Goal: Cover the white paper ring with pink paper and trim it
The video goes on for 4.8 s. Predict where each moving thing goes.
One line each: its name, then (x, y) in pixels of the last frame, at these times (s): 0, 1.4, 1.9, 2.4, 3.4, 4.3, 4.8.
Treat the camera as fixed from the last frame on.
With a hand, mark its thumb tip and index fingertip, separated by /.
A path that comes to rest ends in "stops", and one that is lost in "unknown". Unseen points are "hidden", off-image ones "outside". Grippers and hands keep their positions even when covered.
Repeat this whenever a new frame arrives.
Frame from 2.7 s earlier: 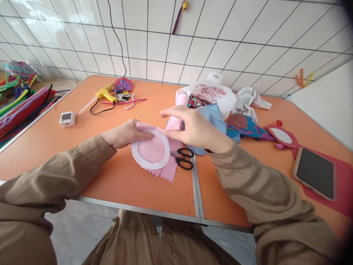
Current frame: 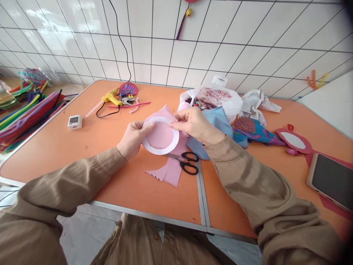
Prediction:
white paper ring with pink backing: (161, 135) (158, 138) (158, 138) (158, 139) (154, 135) (151, 132) (149, 130)
black-handled scissors: (182, 160) (182, 160) (182, 160) (182, 160) hidden (193, 163) (191, 138)
left hand: (160, 122)/(156, 131) (158, 126)/(156, 133) (157, 126)/(154, 135) (157, 126)/(153, 135) (154, 123)/(152, 131) (150, 121)/(148, 128) (146, 118)/(145, 125)

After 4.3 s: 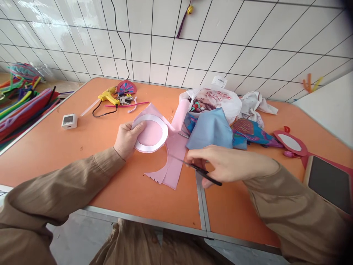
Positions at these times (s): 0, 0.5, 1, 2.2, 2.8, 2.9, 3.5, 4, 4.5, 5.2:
white paper ring with pink backing: (149, 133) (148, 131) (148, 132) (154, 140) (155, 140) (155, 140) (155, 141) (155, 141) (156, 143) (153, 140)
black-handled scissors: (193, 166) (192, 141) (186, 142) (186, 140) (188, 139) (188, 139) (189, 139) (190, 140) (192, 141) (190, 143)
left hand: (149, 122)/(147, 129) (145, 119)/(144, 126) (144, 120)/(144, 127) (154, 126)/(152, 133) (153, 126)/(152, 134) (154, 126)/(152, 134) (155, 126)/(153, 133) (154, 126)/(152, 135) (155, 128)/(153, 136) (153, 126)/(152, 133)
right hand: (199, 182)/(195, 172) (206, 152)/(189, 147) (191, 148)/(183, 150) (181, 152)/(175, 143) (185, 152)/(179, 140) (186, 153)/(179, 140) (186, 152)/(177, 140) (188, 153)/(180, 141) (190, 155)/(182, 144) (205, 151)/(186, 155)

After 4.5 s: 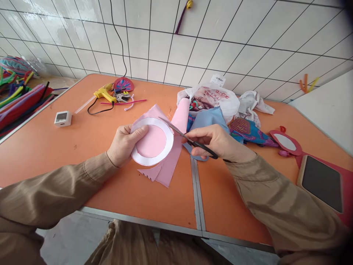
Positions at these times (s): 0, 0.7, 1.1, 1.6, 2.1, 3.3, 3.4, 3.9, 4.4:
white paper ring with pink backing: (152, 141) (149, 138) (146, 135) (143, 131) (129, 116) (139, 125) (143, 128) (162, 136) (156, 139)
pink paper sheet: (176, 145) (174, 144) (172, 142) (169, 138) (146, 105) stops
black-handled scissors: (189, 140) (186, 141) (190, 138) (186, 138) (175, 172) (177, 184) stops
left hand: (151, 126)/(149, 134) (149, 124)/(148, 131) (144, 121)/(141, 131) (141, 116)/(138, 125) (126, 101)/(126, 107) (138, 112)/(135, 118) (142, 115)/(140, 121) (163, 122)/(157, 133) (157, 125)/(149, 134)
right hand: (186, 153)/(179, 143) (202, 150)/(183, 154) (200, 123)/(187, 150) (187, 145)/(183, 151) (189, 175)/(182, 176) (161, 146)/(151, 138) (166, 133)/(156, 130) (179, 125)/(178, 132) (192, 182)/(183, 182)

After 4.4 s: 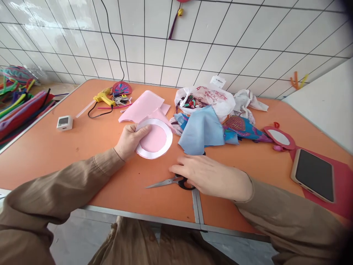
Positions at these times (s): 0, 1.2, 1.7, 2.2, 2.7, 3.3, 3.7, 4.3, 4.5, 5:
white paper ring with pink backing: (153, 138) (149, 137) (146, 133) (146, 133) (153, 144) stops
black-handled scissors: (176, 180) (192, 124) (193, 135) (183, 136) (182, 138) (181, 139) stops
left hand: (154, 126)/(148, 134) (148, 125)/(144, 133) (144, 121)/(141, 130) (144, 121)/(141, 129) (152, 129)/(151, 137) stops
right hand: (190, 179)/(181, 179) (196, 141)/(179, 122) (196, 142)/(185, 140) (192, 142)/(180, 145) (185, 147)/(175, 143) (182, 149)/(178, 147) (184, 148)/(176, 147) stops

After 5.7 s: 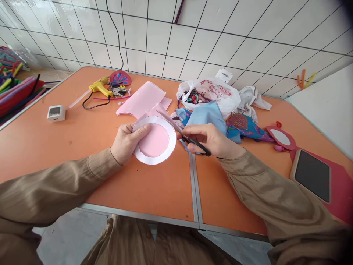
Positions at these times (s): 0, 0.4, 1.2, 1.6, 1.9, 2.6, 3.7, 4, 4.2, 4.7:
white paper ring with pink backing: (154, 140) (154, 140) (154, 141) (155, 141) (155, 141) (155, 141) (155, 143) (156, 145) stops
black-handled scissors: (184, 136) (184, 136) (187, 136) (187, 136) (188, 136) (189, 137) (192, 138) stops
left hand: (153, 125)/(152, 132) (153, 125)/(152, 132) (154, 125)/(151, 133) (154, 126)/(151, 133) (155, 125)/(151, 134) (156, 126)/(152, 134) (157, 128)/(153, 135) (160, 129)/(154, 138) stops
right hand: (184, 148)/(178, 142) (184, 147)/(178, 140) (185, 150)/(181, 141) (186, 149)/(181, 141) (187, 148)/(181, 140) (188, 147)/(182, 141) (195, 148)/(184, 143) (198, 150)/(184, 145) stops

